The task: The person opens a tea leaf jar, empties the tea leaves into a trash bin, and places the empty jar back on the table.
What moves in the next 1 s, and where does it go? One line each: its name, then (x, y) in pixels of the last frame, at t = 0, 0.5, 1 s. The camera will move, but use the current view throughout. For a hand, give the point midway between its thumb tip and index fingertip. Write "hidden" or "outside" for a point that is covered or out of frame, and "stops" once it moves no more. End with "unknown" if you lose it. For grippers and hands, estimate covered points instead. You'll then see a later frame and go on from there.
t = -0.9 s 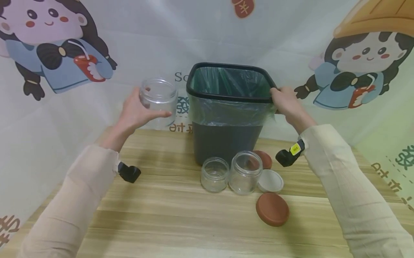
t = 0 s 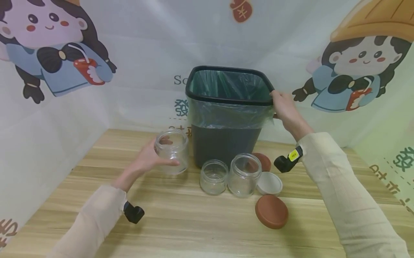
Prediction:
clear glass jar: (172, 152) (179, 167) (183, 173)
left hand: (173, 148) (177, 162) (181, 168)

